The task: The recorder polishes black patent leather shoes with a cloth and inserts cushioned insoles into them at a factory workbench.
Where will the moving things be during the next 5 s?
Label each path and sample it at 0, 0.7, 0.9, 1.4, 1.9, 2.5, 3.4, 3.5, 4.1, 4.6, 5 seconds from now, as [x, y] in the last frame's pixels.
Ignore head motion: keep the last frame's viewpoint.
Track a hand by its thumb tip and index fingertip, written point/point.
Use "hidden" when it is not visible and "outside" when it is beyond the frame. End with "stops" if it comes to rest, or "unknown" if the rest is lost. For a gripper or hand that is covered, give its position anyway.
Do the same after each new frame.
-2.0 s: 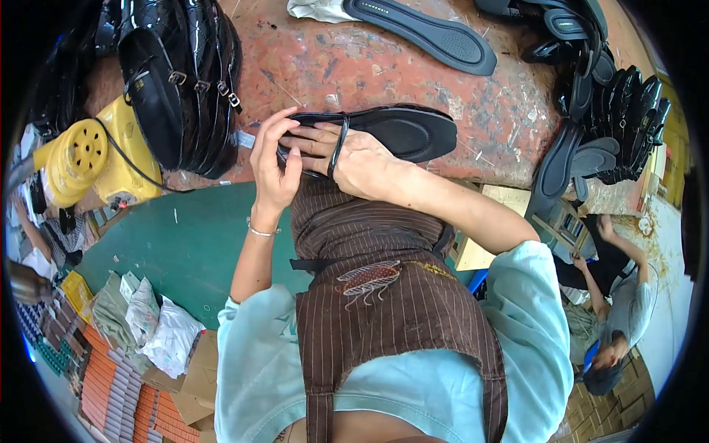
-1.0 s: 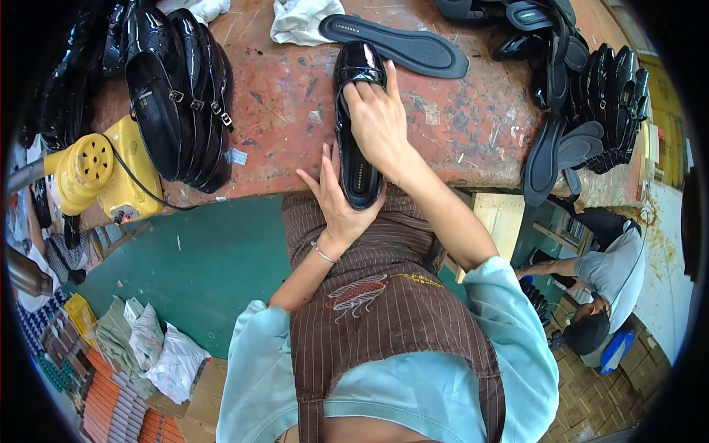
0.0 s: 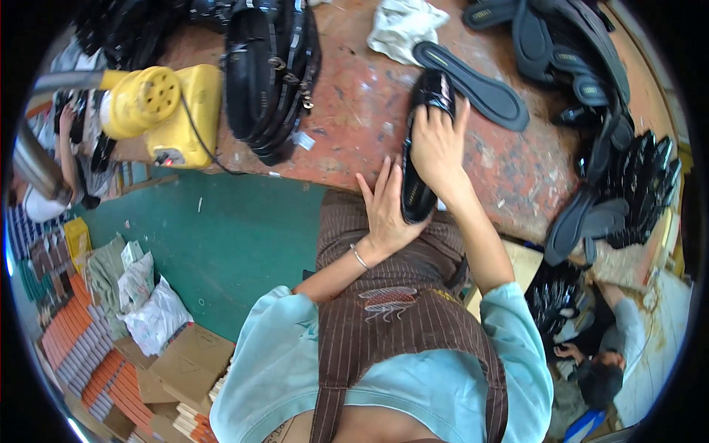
black patent strap shoe: [428, 144] [232, 56] [215, 53] [214, 50] [223, 45] stops
black cushioned insole: [419, 186] hidden hidden hidden hidden [215, 72] stops
black patent strap shoe: hidden hidden hidden hidden [417, 129] [398, 176] [405, 181] [407, 179] [419, 143] [424, 150] [425, 151]
black cushioned insole: [472, 84] [512, 53] [544, 126] [574, 115] [481, 194] [467, 189] [424, 184] [423, 181] [425, 142] [416, 188] [410, 189]
left hand: [429, 209]/[393, 164] [241, 108]/[221, 105] [228, 120]/[209, 115] [244, 113]/[184, 109] [373, 160]/[402, 131] [377, 208]/[344, 140] [372, 209]/[352, 139] [362, 185]/[364, 157] [401, 213]/[389, 178] [430, 218]/[396, 166] [429, 221]/[393, 168]
right hand: [422, 133]/[424, 112] [503, 83]/[527, 61] [542, 131]/[529, 113] [571, 103]/[564, 102] [472, 210]/[477, 176] [443, 206]/[439, 183] [373, 205]/[349, 188] [375, 199]/[354, 182] [467, 119]/[489, 96] [433, 148]/[428, 116] [424, 152]/[442, 115]

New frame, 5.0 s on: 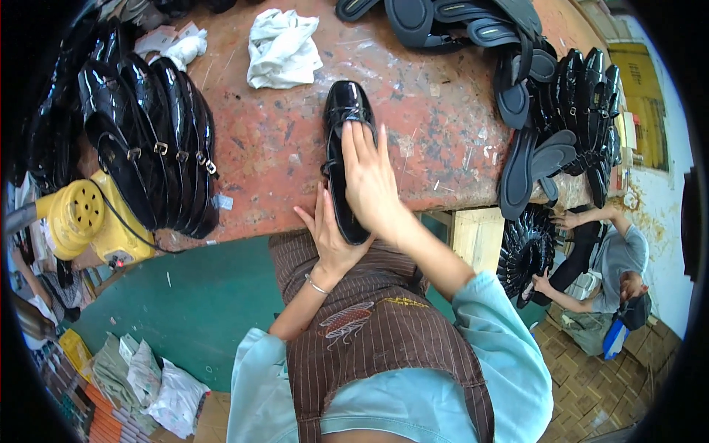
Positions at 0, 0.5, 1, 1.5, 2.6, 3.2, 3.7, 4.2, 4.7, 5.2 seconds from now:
black patent strap shoe: [349, 161] [330, 160] [233, 146] [235, 157] stops
black cushioned insole: [346, 205] [330, 204] [234, 157] hidden [232, 171] stops
black patent strap shoe: hidden hidden hidden hidden [361, 160] [351, 180] [363, 180] [356, 174] [379, 155] [381, 155]
black cushioned insole: [517, 172] [517, 172] [521, 150] [511, 155] [459, 147] [376, 169] [380, 175] [374, 171] [386, 195] [380, 200]
left hand: [376, 227]/[321, 192] [363, 222]/[319, 192] [258, 203]/[221, 188] [435, 56]/[450, 35] [327, 196]/[317, 190] [358, 227]/[271, 159] [340, 221]/[303, 155] [311, 189]/[302, 180] [390, 224]/[360, 184] [400, 220]/[352, 177]
right hand: [346, 165]/[351, 123] [322, 152]/[331, 132] [510, 157]/[530, 152] [514, 162]/[525, 150] [476, 173]/[474, 141] [351, 197]/[342, 184] [338, 207]/[318, 188] [372, 196]/[351, 185] [395, 208]/[383, 175] [380, 145]/[375, 122]

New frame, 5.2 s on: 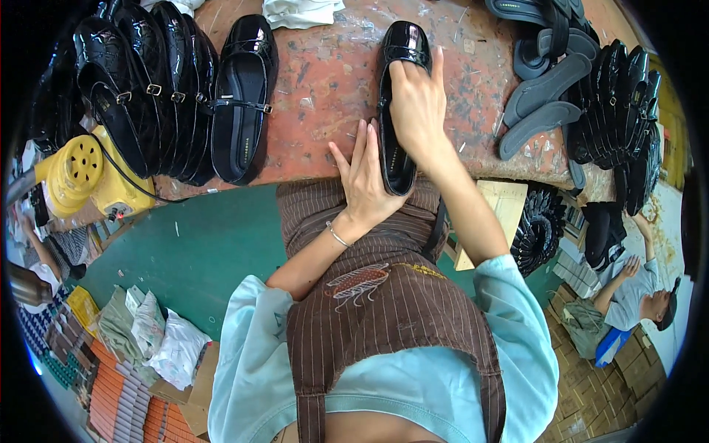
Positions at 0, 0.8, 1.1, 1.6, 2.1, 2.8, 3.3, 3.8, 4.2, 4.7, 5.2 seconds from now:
black patent strap shoe: [401, 107] [392, 102] [187, 62] [231, 65] [236, 79] stops
black cushioned insole: [397, 155] [384, 146] [338, 123] [229, 83] hidden hidden [231, 106] stops
black patent strap shoe: hidden hidden hidden hidden [567, 71] [611, 23] [399, 118] [382, 122] [376, 123] [380, 125] [374, 117]
black cushioned insole: [537, 125] [537, 125] [537, 125] [584, 147] [498, 169] [529, 144] [548, 142] [462, 131] [390, 126] [394, 124] [384, 113]
left hand: [416, 178]/[367, 125] [398, 175]/[377, 134] [228, 142]/[204, 148] [256, 101]/[241, 77] [542, 87]/[565, 88] unknown
right hand: [401, 96]/[396, 71] [391, 101]/[380, 83] [534, 129]/[549, 135] [569, 161]/[597, 165] [511, 164]/[499, 152] [539, 143]/[528, 122] [574, 151]/[548, 110] [445, 149]/[438, 131] [360, 153]/[345, 137] [346, 161]/[313, 148] [395, 133]/[376, 127]

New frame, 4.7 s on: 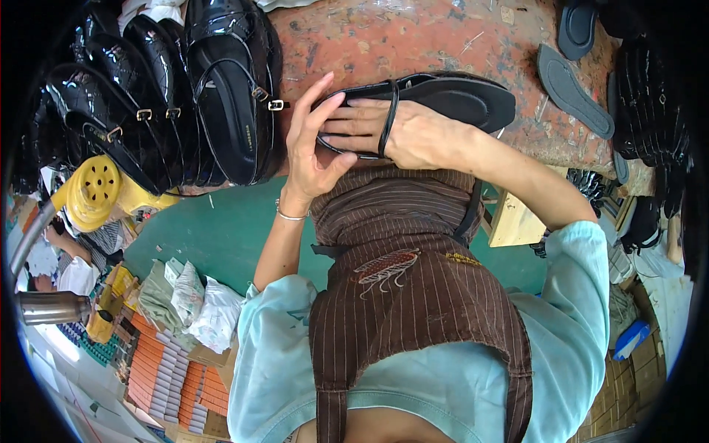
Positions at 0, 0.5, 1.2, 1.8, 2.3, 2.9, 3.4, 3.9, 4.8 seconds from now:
black patent strap shoe: [404, 113] [397, 100] [427, 85] [425, 82] [427, 76] [187, 74] [211, 106] stops
black cushioned insole: [421, 109] [408, 103] [420, 151] [418, 155] [423, 141] hidden hidden hidden [219, 117]
black cushioned insole: [573, 92] [573, 92] [573, 92] [573, 92] [573, 92] [562, 93] [626, 123] [548, 106] [478, 114]
left hand: [361, 154]/[341, 95] [360, 137]/[336, 112] [441, 165]/[388, 114] [442, 163]/[386, 110] [440, 154]/[391, 107] [243, 152]/[222, 167] outside unknown
right hand: [369, 149]/[331, 137] [423, 117]/[401, 110] [429, 72]/[417, 41] [404, 85]/[431, 37] [416, 62]/[420, 48] [552, 112]/[564, 82] [627, 136]/[635, 121] [553, 114]/[546, 95] [454, 132]/[438, 109]

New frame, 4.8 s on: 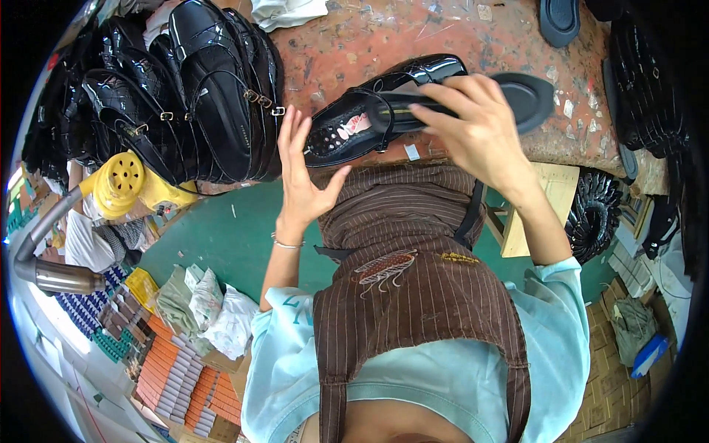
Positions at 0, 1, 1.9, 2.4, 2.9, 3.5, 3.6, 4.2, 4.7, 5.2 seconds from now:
black patent strap shoe: [382, 109] [384, 119] [395, 77] [394, 79] [387, 78] [173, 35] [141, 79] [196, 85] stops
black cushioned insole: [460, 107] [383, 109] [379, 134] [357, 78] [381, 129] hidden hidden hidden hidden hidden
black cushioned insole: [559, 19] [559, 19] [559, 19] [559, 19] [559, 19] [559, 19] [559, 19] [582, 64] [568, 78] [557, 82]
left hand: [346, 164]/[308, 116] [330, 150]/[316, 137] [426, 155]/[353, 110] [427, 155]/[349, 112] [419, 147]/[349, 111] [252, 146]/[223, 162] [221, 140]/[202, 163] [205, 98]/[183, 101] unknown
right hand: [442, 130]/[423, 107] [373, 150]/[345, 148] [395, 66]/[378, 36] [392, 106]/[377, 61] [373, 63]/[370, 37] [563, 85]/[555, 68] [574, 55]/[574, 42] [581, 59]/[576, 57] [589, 99]/[549, 64] [576, 90]/[547, 57]

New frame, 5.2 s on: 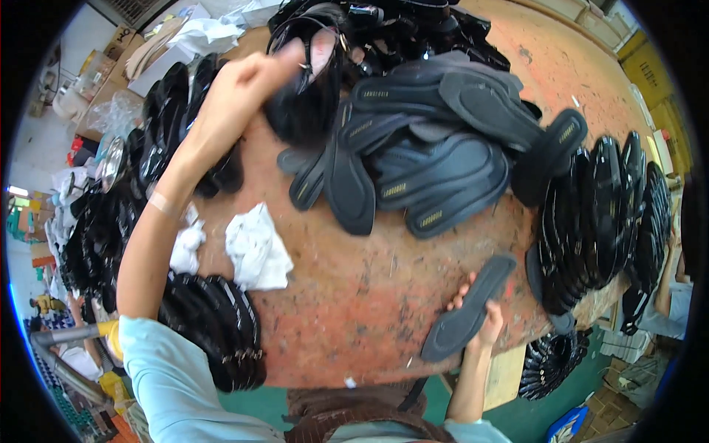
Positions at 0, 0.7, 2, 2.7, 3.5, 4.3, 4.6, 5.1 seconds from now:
black patent strap shoe: [307, 75] [337, 358] [320, 355] [326, 351] [335, 336] [341, 331] [328, 328] [168, 317]
black cushioned insole: [470, 308] [392, 371] [334, 348] [330, 354] [330, 375] [335, 374] [323, 346] [175, 331]
black cushioned insole: [347, 177] [347, 177] [347, 177] [347, 177] [347, 177] [347, 177] [347, 177] [362, 164]
left hand: [302, 72]/[257, 94] [333, 404]/[330, 388] [319, 390]/[246, 367] [284, 363]/[282, 350] [366, 375]/[309, 354] [367, 372]/[311, 353] [351, 376]/[337, 373] [219, 365]/[209, 374]
right hand: [495, 298]/[471, 272] [411, 376]/[409, 351] [320, 367]/[307, 358] [339, 362]/[324, 352] [341, 336]/[327, 316] [329, 321]/[330, 297] [336, 310]/[328, 290] [351, 171]/[380, 133]

